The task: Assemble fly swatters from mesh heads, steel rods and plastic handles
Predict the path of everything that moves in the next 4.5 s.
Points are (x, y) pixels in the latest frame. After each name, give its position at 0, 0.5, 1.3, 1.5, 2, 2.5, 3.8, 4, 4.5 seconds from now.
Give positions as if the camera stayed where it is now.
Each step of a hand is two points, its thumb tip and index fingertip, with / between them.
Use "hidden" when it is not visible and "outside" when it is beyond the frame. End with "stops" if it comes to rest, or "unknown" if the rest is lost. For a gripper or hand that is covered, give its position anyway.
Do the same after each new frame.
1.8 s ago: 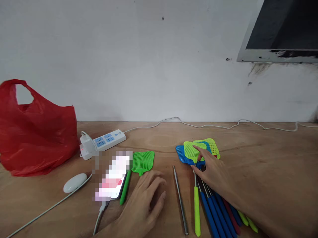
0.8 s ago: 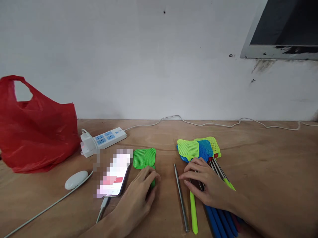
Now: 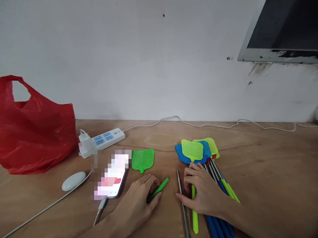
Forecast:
green mesh swatter head: (143, 159) (143, 159) (143, 159) (143, 159) (143, 159) (143, 159) (144, 157) (149, 162) (161, 180)
green plastic handle: (159, 189) (159, 191) (161, 185) (161, 185) (163, 189) (164, 191) (201, 194) (203, 197) (210, 200)
steel rod: (183, 203) (187, 202) (195, 163) (193, 164) (191, 171) (190, 175) (197, 156) (193, 155) (186, 160)
left hand: (158, 192)/(157, 195) (157, 194)/(158, 196) (161, 189)/(161, 190) (162, 189)/(161, 191) (163, 191)/(162, 193) (165, 192)/(163, 195) (156, 185)/(158, 176) (158, 184)/(160, 171) (155, 186)/(161, 168)
right hand: (179, 194)/(191, 196) (183, 191)/(191, 198) (198, 156)/(194, 162) (197, 158)/(192, 164) (188, 170)/(181, 173) (183, 180)/(175, 182) (194, 158)/(193, 171) (192, 158)/(192, 172) (188, 163)/(189, 177)

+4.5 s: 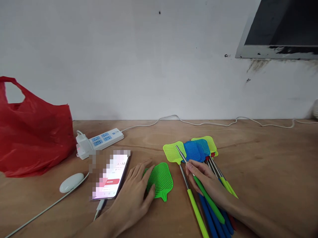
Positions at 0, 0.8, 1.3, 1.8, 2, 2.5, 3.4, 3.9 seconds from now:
green mesh swatter head: (160, 180) (160, 183) (152, 170) (151, 166) (150, 165) (147, 162) (148, 164) (151, 169)
green plastic handle: (208, 199) (209, 200) (224, 208) (227, 207) (226, 207) (222, 205) (226, 202) (226, 203)
steel rod: (184, 159) (184, 161) (182, 177) (184, 182) (183, 182) (181, 178) (184, 181) (184, 180)
left hand: (154, 185)/(160, 167) (162, 201)/(158, 172) (157, 180)/(152, 159) (156, 172)/(150, 155) (156, 173)/(149, 154) (152, 168)/(141, 147) (146, 164)/(143, 146) (151, 167)/(147, 151)
right hand: (186, 162)/(188, 176) (185, 163)/(187, 178) (184, 179)/(173, 183) (186, 185)/(177, 193) (186, 184)/(177, 193) (182, 183)/(173, 187) (185, 183)/(176, 189) (185, 183)/(177, 192)

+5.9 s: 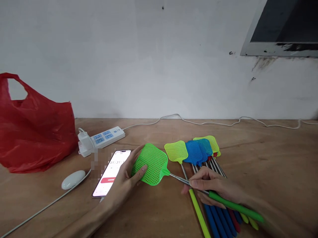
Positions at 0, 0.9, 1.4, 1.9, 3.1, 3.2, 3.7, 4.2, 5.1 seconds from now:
green mesh swatter head: (151, 164) (155, 168) (222, 146) (215, 146) (217, 148) (213, 147) (224, 151) (223, 152) (210, 151)
green plastic handle: (236, 207) (238, 215) (165, 179) (161, 188) (151, 196) (151, 196) hidden hidden (155, 190)
steel rod: (189, 183) (190, 187) (192, 164) (184, 169) (181, 176) (179, 176) (184, 177) (184, 177) (176, 175)
left hand: (147, 163)/(145, 145) (152, 165)/(149, 149) (158, 171)/(157, 182) (172, 191)/(162, 203) (170, 189)/(164, 206) (170, 189)/(162, 206) (173, 190)/(159, 207) (170, 189)/(160, 209) (164, 189)/(164, 197)
right hand: (188, 183)/(182, 198) (184, 184)/(183, 202) (194, 157)/(185, 165) (193, 161)/(188, 164) (197, 160)/(195, 163) (194, 161)/(190, 162) (188, 168)/(186, 174) (192, 164)/(187, 167) (197, 160)/(186, 160)

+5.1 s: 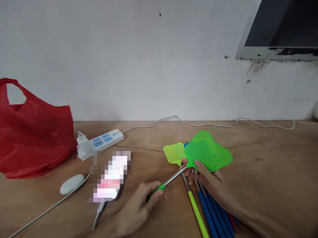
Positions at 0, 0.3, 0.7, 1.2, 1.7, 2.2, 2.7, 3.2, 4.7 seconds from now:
green mesh swatter head: (208, 152) (207, 154) (203, 152) (182, 151) (173, 149) (150, 153) (155, 152) (163, 156) (162, 152)
green plastic handle: (155, 192) (155, 193) (157, 193) (149, 190) (148, 193) (160, 210) (169, 204) (186, 212) (190, 206)
steel rod: (175, 177) (174, 177) (174, 178) (163, 172) (159, 173) (154, 175) (161, 171) (175, 178) (175, 173)
left hand: (164, 191)/(164, 200) (166, 191)/(163, 203) (168, 191)/(165, 207) (155, 185)/(150, 199) (154, 185)/(148, 199) (161, 189)/(153, 200) (160, 200)/(169, 181) (167, 208)/(175, 182) (157, 187)/(161, 177)
right hand: (195, 162)/(185, 162) (193, 164)/(183, 166) (192, 163)/(182, 168) (194, 158)/(191, 153) (188, 163)/(182, 164) (188, 163)/(183, 166) (190, 162)/(185, 165) (192, 160)/(187, 163) (214, 162)/(208, 161)

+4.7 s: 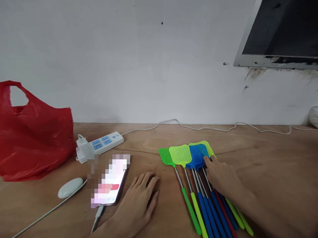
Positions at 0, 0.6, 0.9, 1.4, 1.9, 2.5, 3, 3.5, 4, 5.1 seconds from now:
lime mesh swatter head: (209, 150) (206, 151) (206, 148) (188, 138) (181, 144) (184, 141) (215, 146) (207, 153) (210, 165) (225, 170)
lime plastic handle: (242, 217) (235, 213) (229, 203) (221, 207) (222, 212) (222, 204) (169, 186) (165, 195) (166, 211) (161, 227)
steel rod: hidden hidden (213, 169) (201, 168) (198, 176) (200, 171) (189, 169) (180, 182) (182, 196) (185, 205)
left hand: (156, 192)/(160, 181) (156, 192)/(164, 182) (159, 196)/(167, 181) (166, 195)/(174, 172) (164, 191)/(172, 179) (164, 190)/(172, 178) (172, 191)/(173, 195) (168, 198)/(172, 207) (166, 215)/(168, 226) (164, 215)/outside
right hand: (213, 167)/(207, 165) (212, 170)/(207, 167) (209, 166)/(207, 162) (194, 158)/(197, 153) (190, 160)/(189, 164) (193, 154)/(192, 167) (198, 156)/(192, 163) (187, 167)/(184, 174) (187, 169)/(193, 193) (207, 170)/(208, 195)

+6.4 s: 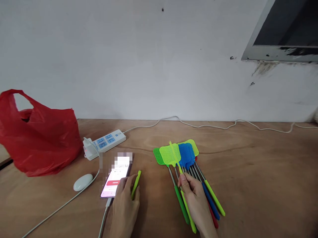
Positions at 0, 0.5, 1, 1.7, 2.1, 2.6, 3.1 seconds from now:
lime mesh swatter head: (175, 157) (158, 166) (160, 163) (132, 149) (149, 164) (144, 162) (143, 160)
steel rod: (189, 198) (193, 208) (183, 201) (184, 198) (188, 195) (193, 193) (191, 194)
left hand: (135, 186)/(138, 176) (162, 178)/(164, 180) (159, 171)/(159, 176) (136, 160)/(135, 162) (148, 166)/(146, 162) (155, 183)/(155, 172) (148, 184)/(149, 171)
right hand: (180, 172)/(181, 190) (171, 180)/(175, 197) (167, 181)/(167, 197) (174, 183)/(175, 201) (180, 175)/(176, 187) (185, 169)/(180, 179) (184, 169)/(179, 179)

